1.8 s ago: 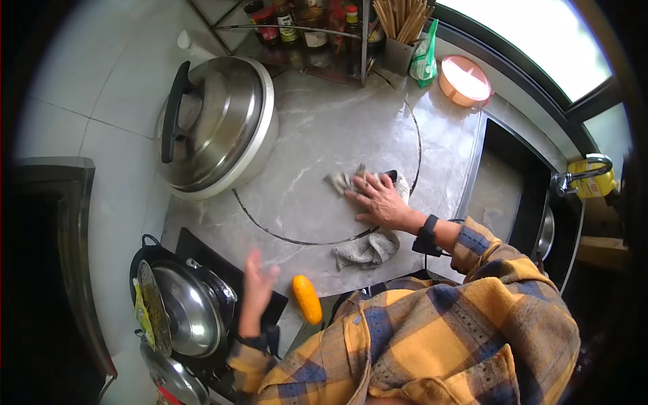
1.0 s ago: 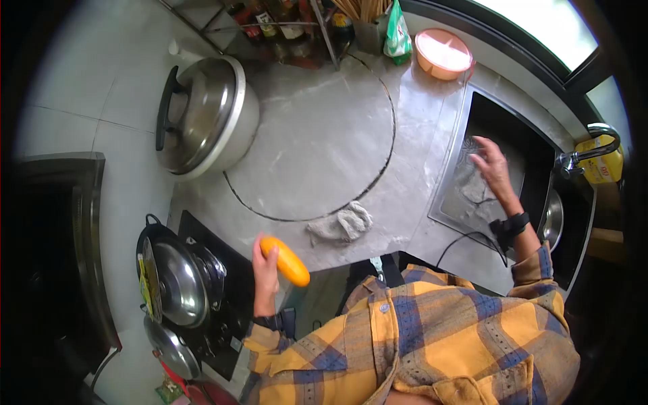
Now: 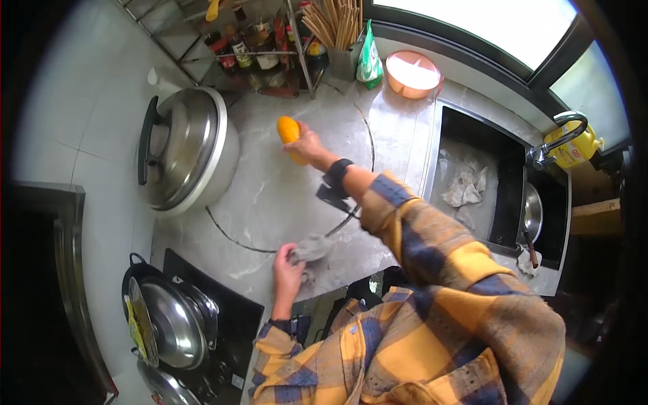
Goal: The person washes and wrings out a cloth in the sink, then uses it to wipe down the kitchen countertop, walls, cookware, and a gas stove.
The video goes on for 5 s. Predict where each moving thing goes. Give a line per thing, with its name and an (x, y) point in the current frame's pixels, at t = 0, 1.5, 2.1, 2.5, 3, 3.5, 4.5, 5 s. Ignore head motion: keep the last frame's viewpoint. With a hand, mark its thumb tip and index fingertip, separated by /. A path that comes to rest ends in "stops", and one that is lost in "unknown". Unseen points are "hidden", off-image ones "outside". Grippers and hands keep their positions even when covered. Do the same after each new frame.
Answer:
grey knitted dishcloth: (311, 250) (462, 168) (438, 177) (444, 172) (438, 165) (436, 175) (493, 165) (482, 194)
orange-yellow cucumber: (293, 140) (277, 109) stops
left hand: (301, 262)/(296, 248) (472, 154)/(473, 155) (454, 161)/(449, 159) (439, 159)/(428, 159) (439, 150)/(445, 156) (440, 190)/(434, 161) (503, 175)/(494, 158) (489, 187)/(486, 186)
right hand: (283, 147)/(297, 123) (493, 170)/(484, 165) (482, 195)/(481, 189) (465, 160)/(468, 156) (457, 153)/(455, 157) (451, 153)/(450, 156) (490, 155)/(477, 152) (487, 192)/(484, 193)

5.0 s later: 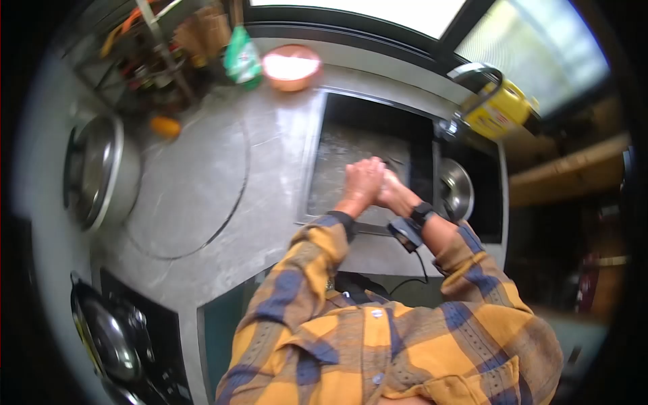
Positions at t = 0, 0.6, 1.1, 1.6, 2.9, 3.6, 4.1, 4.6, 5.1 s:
grey knitted dishcloth: (379, 178) (401, 178) (478, 173) (509, 160) (527, 120) (391, 323) (199, 397) (174, 361) (161, 305)
left hand: (380, 170)/(377, 169) (400, 164)/(391, 147) (468, 173)/(458, 165) (503, 158)/(503, 155) (523, 107)/(531, 110) (386, 329)/(390, 300) outside/(183, 387) (171, 353)/(171, 355) (165, 297)/(156, 301)
right hand: (372, 175)/(369, 177) (414, 166)/(399, 164) (498, 175)/(492, 159) (514, 170)/(515, 150) (525, 99)/(522, 93) (455, 240)/(439, 244) (281, 356)/(282, 351) (224, 319)/(230, 315) (196, 304)/(201, 303)

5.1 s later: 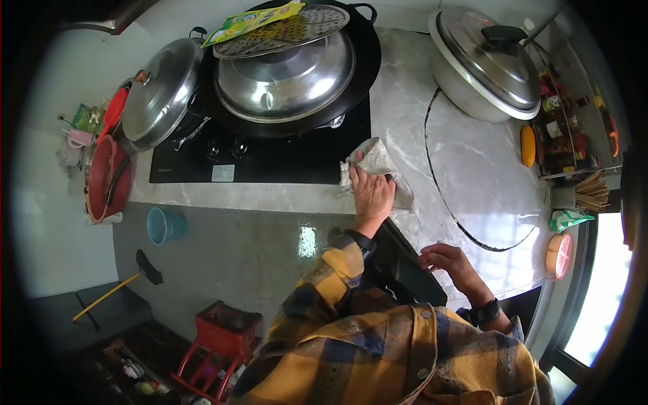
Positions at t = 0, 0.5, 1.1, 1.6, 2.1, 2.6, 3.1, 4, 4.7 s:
grey knitted dishcloth: (377, 170) (309, 170) (383, 132) (377, 162) (383, 108) (400, 135) (386, 99) (372, 61) (371, 52)
left hand: (392, 179)/(379, 161) (314, 170)/(288, 161) (399, 136)/(387, 105) (382, 173)/(376, 139) (393, 112)/(377, 91) (377, 156)/(374, 134) (328, 184)/(331, 161) (327, 181)/(334, 158) (328, 176)/(335, 155)
right hand: (433, 256)/(425, 254) (426, 251)/(417, 248) (433, 237)/(425, 232) (416, 232)/(411, 226) (427, 249)/(420, 247) (394, 176)/(398, 158) (371, 105)/(373, 86) (370, 82)/(360, 70) (355, 59)/(350, 51)

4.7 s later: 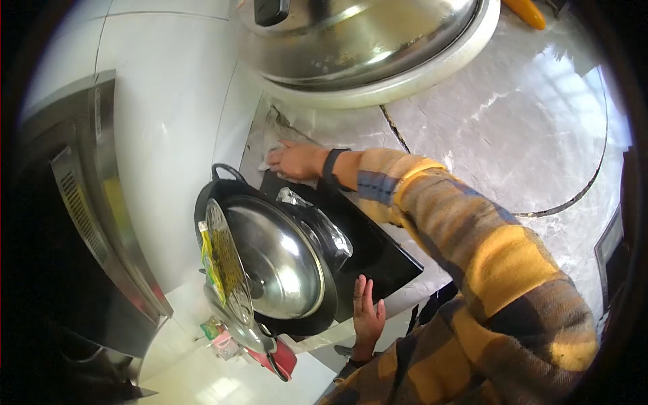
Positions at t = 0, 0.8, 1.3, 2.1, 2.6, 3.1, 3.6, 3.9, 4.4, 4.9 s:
grey knitted dishcloth: (283, 145) (384, 251) (344, 303) (358, 308) (316, 332) (298, 335) (301, 335) (296, 336) (265, 321) (285, 334)
left hand: (381, 300)/(370, 281) (368, 340)/(360, 330) (372, 352)/(362, 344) (322, 337)/(309, 335) (319, 349)/(307, 346) (304, 366)/(300, 362) (279, 362)/(279, 356) (271, 373)/(279, 364) (270, 378)/(279, 371) (270, 380)/(277, 372)
right hand: (285, 175)/(273, 171) (396, 276)/(376, 266) (349, 322)/(334, 318) (367, 322)/(353, 315) (324, 341)/(312, 338) (309, 343)/(298, 343) (303, 338)/(294, 331) (302, 342)/(293, 337) (266, 324)/(254, 316) (299, 343)/(285, 335)

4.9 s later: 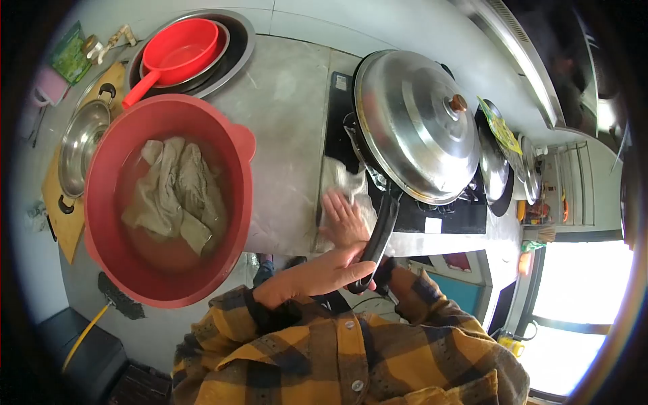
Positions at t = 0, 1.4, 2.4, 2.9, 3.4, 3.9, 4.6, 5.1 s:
grey knitted dishcloth: (344, 197) (443, 233) (475, 220) (454, 234) (489, 241) (480, 242) (499, 241) (499, 241)
black two-handled wok: (494, 160) (494, 160) (494, 160) (494, 160) (494, 160) (494, 160) (497, 169) (491, 175)
domed stainless steel lid: (493, 164) (493, 164) (493, 164) (493, 164) (493, 164) (493, 164) (493, 164) (503, 182)
perforated steel steamer plate: (509, 150) (509, 150) (509, 150) (509, 150) (509, 150) (509, 150) (509, 150) (519, 159)
left hand: (374, 266)/(380, 253) (350, 270)/(354, 268) (408, 258)/(403, 262) (389, 257)/(387, 262) (417, 249)/(411, 253) (467, 252)/(460, 253) (489, 188)/(482, 186) (496, 189)/(495, 196)
right hand: (320, 232)/(327, 198) (433, 251)/(436, 237) (462, 212)/(464, 205) (431, 246)/(436, 236) (484, 246)/(483, 243) (471, 257)/(466, 248) (528, 176)/(524, 170) (524, 146)/(521, 149)

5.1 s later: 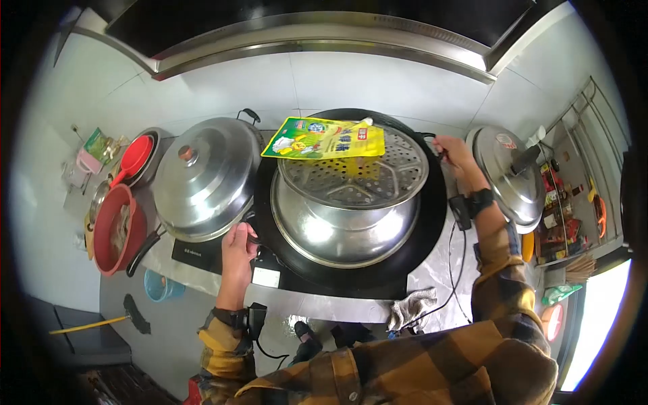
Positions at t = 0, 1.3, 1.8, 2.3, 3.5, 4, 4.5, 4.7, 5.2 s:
grey knitted dishcloth: (412, 310) (412, 310) (412, 310) (412, 310) (412, 310) (412, 310) (452, 345) (476, 351) (504, 322)
black two-handled wok: (349, 208) (222, 334) (220, 316) (222, 306) (231, 314) (231, 314) hidden hidden hidden
domed stainless steel lid: (346, 213) (220, 334) (219, 315) (221, 305) (228, 316) (228, 316) hidden hidden hidden
perforated steel steamer plate: (352, 164) (213, 334) (216, 317) (218, 305) (227, 316) (227, 316) hidden hidden hidden
yellow-green seasoning pouch: (326, 139) (197, 328) (205, 312) (206, 302) (243, 374) outside (444, 393) (467, 383) (476, 403)
left hand: (242, 224)/(250, 234) (203, 370)/(206, 371) (213, 342)/(215, 341) (215, 337)/(218, 337) (239, 379)/(229, 369) outside outside/(444, 398) (468, 396)/(476, 377) (497, 385)/(511, 372)
right hand: (438, 137)/(434, 145) (233, 302)/(234, 300) (226, 286)/(225, 285) (234, 276)/(232, 277) (253, 384)/(255, 381) outside (462, 378)/(478, 365) (501, 377)/(503, 368) (532, 365)/(536, 356)

